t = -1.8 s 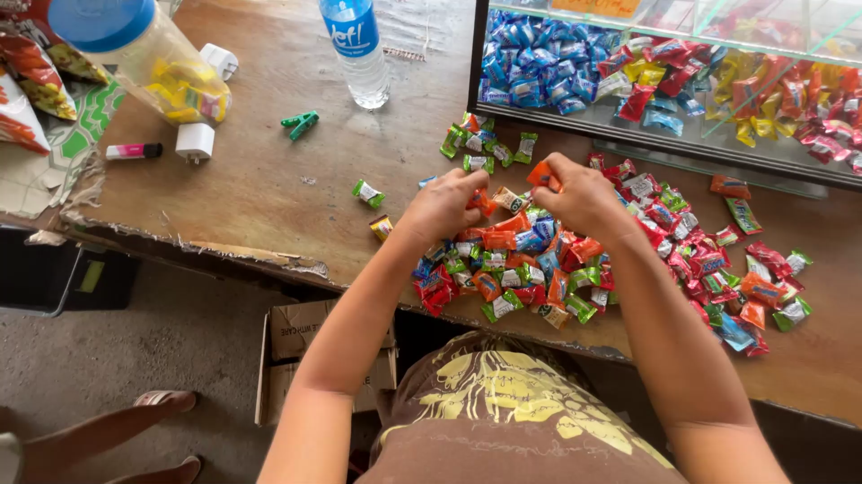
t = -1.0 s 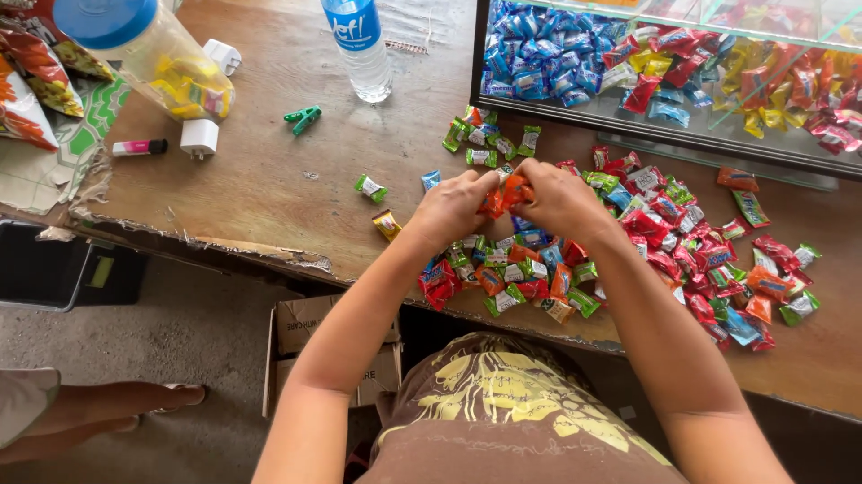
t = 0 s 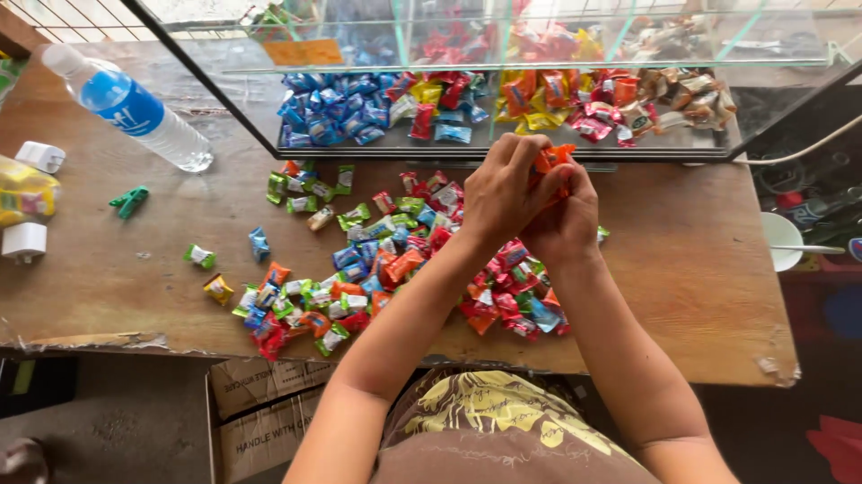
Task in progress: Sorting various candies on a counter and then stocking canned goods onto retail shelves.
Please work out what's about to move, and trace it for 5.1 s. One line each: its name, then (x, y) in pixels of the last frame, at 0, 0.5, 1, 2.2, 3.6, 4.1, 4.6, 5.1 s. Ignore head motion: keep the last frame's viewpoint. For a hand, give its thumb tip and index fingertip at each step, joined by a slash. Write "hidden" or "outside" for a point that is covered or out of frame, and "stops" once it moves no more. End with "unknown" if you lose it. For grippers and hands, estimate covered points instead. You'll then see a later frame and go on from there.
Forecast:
handful of orange candies: (554, 161) (617, 93) hidden (544, 103) stops
handful of orange candies: hidden hidden hidden hidden (393, 225) (393, 323) (395, 309) (390, 258)
left hand: (569, 171)/(546, 143) (609, 118)/(591, 72) (544, 89)/(533, 59) (548, 199)/(545, 141) (317, 306)/(316, 291) (355, 304)/(351, 281) (326, 295)/(318, 278) (241, 272)/(232, 257)
right hand: (569, 157)/(539, 144) (615, 85)/(584, 75) (541, 49)/(551, 24) (567, 190)/(563, 146) (388, 222)/(381, 211) (398, 327)/(389, 315) (395, 315)/(393, 304) (376, 276)/(380, 267)

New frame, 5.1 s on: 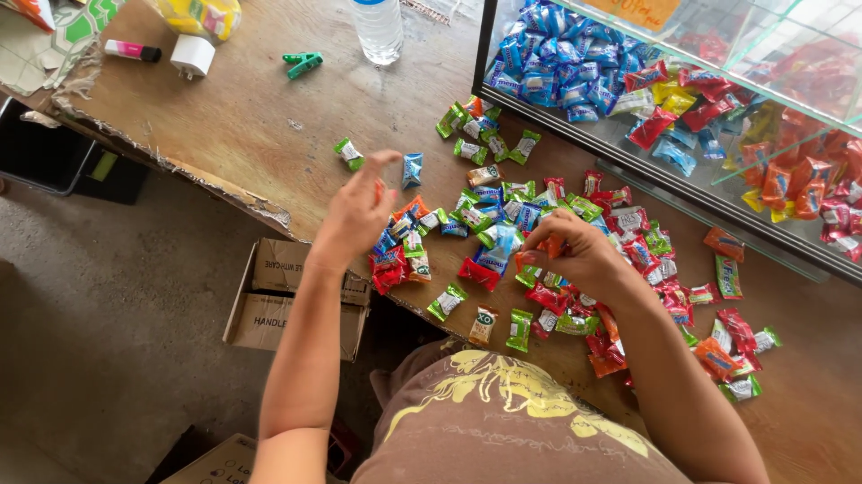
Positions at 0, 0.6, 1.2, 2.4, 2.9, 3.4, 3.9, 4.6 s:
handful of orange candies: (545, 250) (588, 245) (595, 254) (757, 304) (855, 246) hidden hidden hidden
left hand: (394, 191)/(390, 171) (431, 165)/(421, 164) (475, 125)/(462, 111) (744, 326)/(761, 278) outside (686, 316)/(672, 256) (576, 307)/(564, 266) (534, 280)/(493, 226)
right hand: (523, 260)/(529, 253) (600, 212)/(580, 213) (606, 223)/(587, 220) (789, 280)/(736, 249) outside (830, 108)/(852, 92) (830, 136)/outside (601, 345)/(590, 291)

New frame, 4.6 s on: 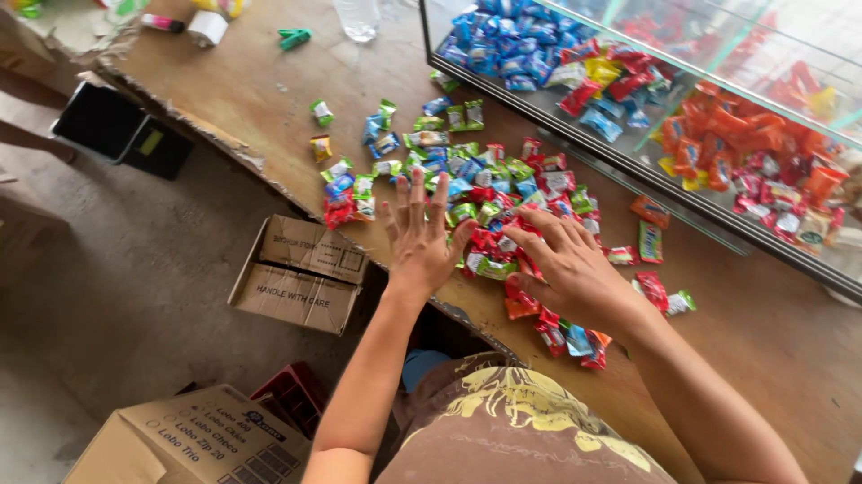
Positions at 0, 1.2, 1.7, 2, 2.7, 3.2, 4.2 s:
handful of green candies: hidden hidden (392, 116) (355, 84) (390, 150) (324, 111) (367, 112)
left hand: (469, 223)/(437, 172) (319, 110)/(319, 101) (396, 115)/(384, 107) (359, 69)/(362, 74) (391, 156)/(388, 140) (331, 83)/(328, 83) (364, 108)/(385, 107)
right hand: (514, 276)/(507, 226) (397, 124)/(415, 89) (413, 116)/(413, 91) (388, 140)/(381, 121) (448, 133)/(448, 111) (436, 125)/(433, 107) (406, 161)/(419, 144)

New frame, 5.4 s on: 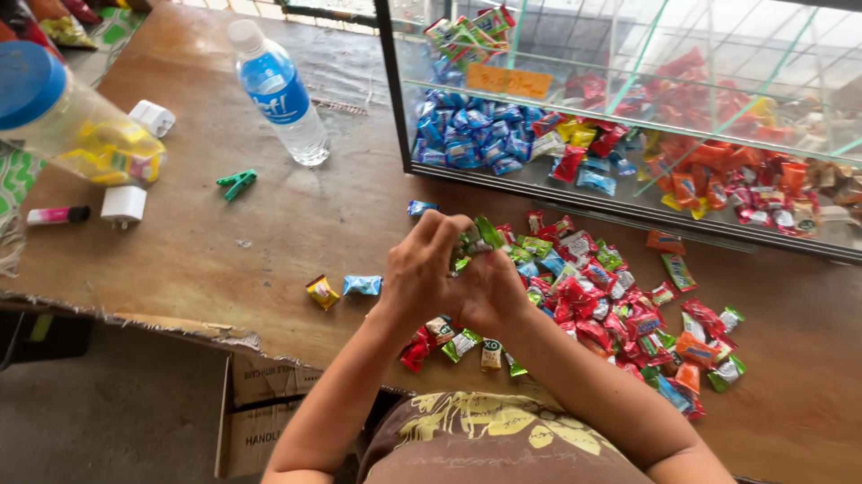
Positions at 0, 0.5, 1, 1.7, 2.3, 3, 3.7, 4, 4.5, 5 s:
handful of green candies: (474, 242) (507, 247) hidden hidden (558, 98) stops
handful of blue and mixed candies: hidden hidden hidden hidden hidden hidden hidden (464, 273) (475, 294) (467, 262)
left hand: (477, 255)/(460, 223) (497, 257)/(504, 224) (532, 294)/(509, 203) (441, 233)/(421, 195) (424, 219)/(427, 195) (434, 235)/(431, 233) (446, 236)/(428, 236) (462, 286)/(458, 239) (462, 321)/(463, 282) (461, 268)/(459, 256)
right hand: (484, 231)/(444, 233) (512, 227)/(474, 235) (500, 225)/(481, 210) (546, 93)/(550, 71) (529, 153)/(534, 119) (492, 250)/(490, 238) (469, 290)/(497, 238) (470, 286)/(479, 254) (479, 317)/(481, 255) (492, 280)/(483, 254)

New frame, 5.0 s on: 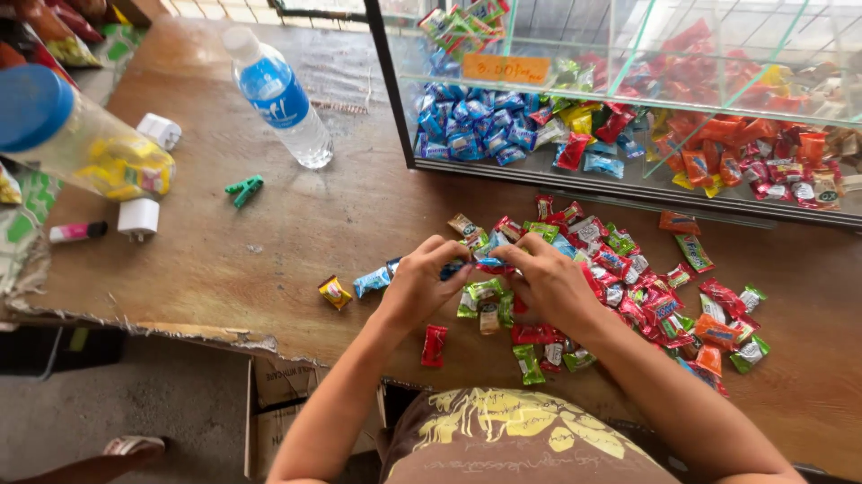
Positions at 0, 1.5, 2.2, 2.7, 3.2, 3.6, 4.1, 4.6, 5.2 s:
handful of red candies: hidden hidden hidden (533, 293) (520, 276) (546, 190) (586, 132) hidden hidden
handful of green and red candies: hidden hidden hidden (581, 302) (577, 289) (614, 250) (649, 240) (571, 149) hidden
left hand: (472, 269)/(469, 257) (552, 172)/(547, 127) (450, 305)/(411, 248) (548, 354)/(546, 294) (538, 296)/(536, 279) (560, 198)/(552, 195) (619, 88)/(616, 57) (541, 89)/(536, 47) (487, 276)/(472, 211)
right hand: (504, 279)/(493, 254) (579, 189)/(567, 181) (517, 140)/(537, 74) (574, 366)/(562, 301) (585, 313)/(576, 285) (620, 256)/(613, 238) (660, 236)/(646, 218) (578, 105)/(570, 101) (521, 63)/(553, 7)

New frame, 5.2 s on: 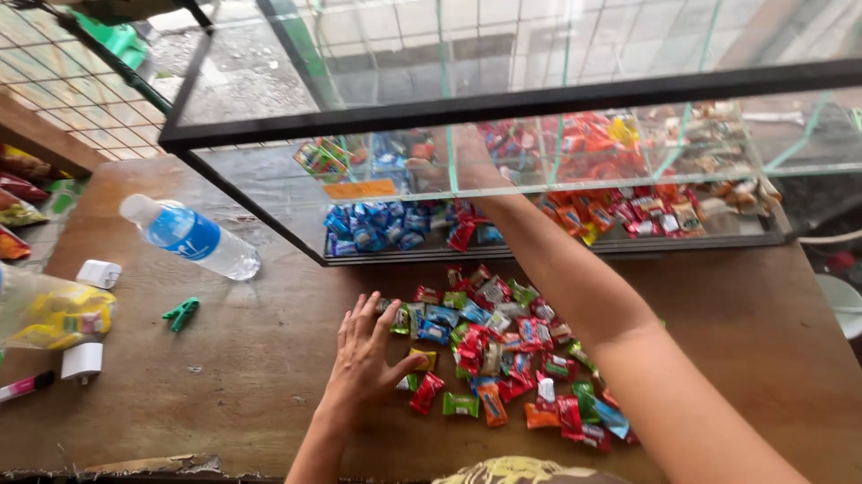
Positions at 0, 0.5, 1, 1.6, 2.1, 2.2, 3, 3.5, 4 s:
handful of assorted candies: hidden (540, 379) (522, 376) (594, 338) (656, 210) (659, 184) (672, 202) (683, 215) (683, 215)
small pile of assorted candies: hidden (489, 304) (489, 304) (489, 304) (489, 304) (489, 304) (489, 304) (489, 304) (543, 343)
left hand: (421, 357)/(394, 299) (471, 438)/(451, 348) (522, 416)/(523, 370) (562, 334)/(561, 325) (644, 179)/(641, 174) (655, 160)/(649, 150) (655, 228)/(654, 192) (423, 297)/(382, 280) (544, 336)/(517, 292)
right hand: (410, 161)/(428, 111) (615, 441)/(621, 348) (548, 419)/(532, 372) (608, 317)/(599, 311) (690, 173)/(683, 166) (689, 147)/(686, 139) (668, 202)/(692, 149) (600, 328)/(605, 275) (559, 362)/(553, 289)

